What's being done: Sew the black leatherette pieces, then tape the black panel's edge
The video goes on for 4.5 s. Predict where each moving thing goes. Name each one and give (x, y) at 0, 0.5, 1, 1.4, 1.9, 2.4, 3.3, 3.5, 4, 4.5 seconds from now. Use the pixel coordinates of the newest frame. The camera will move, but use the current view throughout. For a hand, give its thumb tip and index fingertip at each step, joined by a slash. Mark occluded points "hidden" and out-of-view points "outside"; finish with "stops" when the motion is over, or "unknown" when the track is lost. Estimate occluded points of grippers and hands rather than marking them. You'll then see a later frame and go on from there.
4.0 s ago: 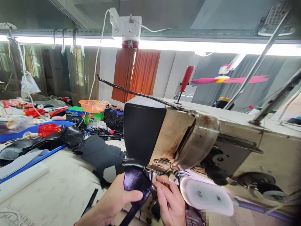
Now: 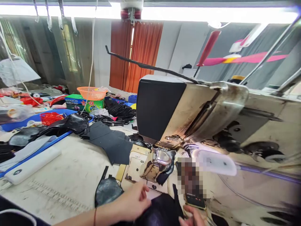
black leatherette piece with straps: (158, 210) (152, 208) (138, 182) (145, 170) (145, 167) (143, 184) (137, 183) (136, 184) (135, 190) (139, 189)
left hand: (149, 195)/(148, 187) (157, 204)/(156, 195) (150, 161)/(149, 158) (154, 160)/(159, 153) (154, 159)/(158, 152) (151, 168)/(148, 170) (150, 167)/(147, 166) (150, 168)/(146, 166) (144, 173)/(142, 163) (144, 169)/(140, 169)

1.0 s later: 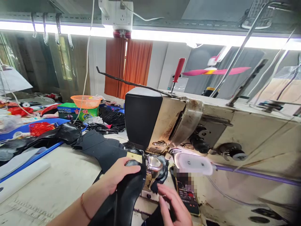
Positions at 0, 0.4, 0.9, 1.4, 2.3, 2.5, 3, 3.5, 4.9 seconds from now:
black leatherette piece with straps: (130, 191) (138, 179) (138, 175) (135, 193) (128, 191) (127, 192) (127, 200) (131, 198) (134, 177)
left hand: (142, 168)/(141, 166) (146, 167)/(151, 160) (146, 166)/(150, 158) (143, 175)/(140, 178) (140, 173)/(138, 173) (140, 175)/(137, 174) (136, 181)/(134, 171) (136, 176)/(133, 177) (149, 161)/(153, 153)

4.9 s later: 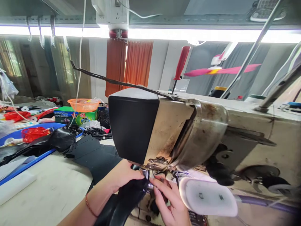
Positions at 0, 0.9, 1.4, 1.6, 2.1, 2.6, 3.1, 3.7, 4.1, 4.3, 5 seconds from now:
black leatherette piece with straps: (128, 198) (123, 200) (124, 199) (127, 200) (128, 199) (131, 198) (135, 198) (138, 200) (140, 198) (139, 195) (145, 193)
left hand: (146, 176)/(151, 166) (143, 184)/(149, 175) (142, 187)/(148, 178) (142, 188)/(148, 179) (141, 183)/(147, 171) (145, 175)/(146, 166) (146, 168)/(144, 161) (145, 163)/(142, 158) (145, 161)/(142, 156) unknown

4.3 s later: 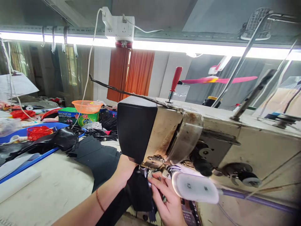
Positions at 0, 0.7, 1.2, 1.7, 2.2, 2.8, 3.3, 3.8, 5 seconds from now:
black leatherette piece with straps: (138, 191) (143, 189) (142, 194) outside outside outside outside outside outside
right hand: (154, 187)/(149, 180) (154, 186)/(148, 180) (155, 189)/(149, 181) (140, 197)/(137, 193) (144, 196)/(139, 198) (145, 197)/(139, 198) (144, 198)/(138, 198) (144, 196)/(140, 198) (146, 199)/(141, 194)

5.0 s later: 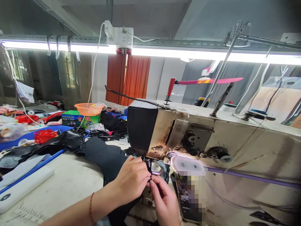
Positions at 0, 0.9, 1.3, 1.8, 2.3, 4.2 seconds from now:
black leatherette piece with straps: (121, 210) (130, 202) (133, 202) (134, 193) (135, 190) (138, 186)
left hand: (149, 174)/(148, 181) (145, 173)/(142, 181) (143, 175)/(146, 179) (147, 175)/(149, 178) (147, 176)/(148, 177) (146, 169)/(150, 168)
right hand: (152, 183)/(147, 179) (150, 176)/(147, 181) (152, 177)/(148, 179) (151, 181)/(146, 179) unknown

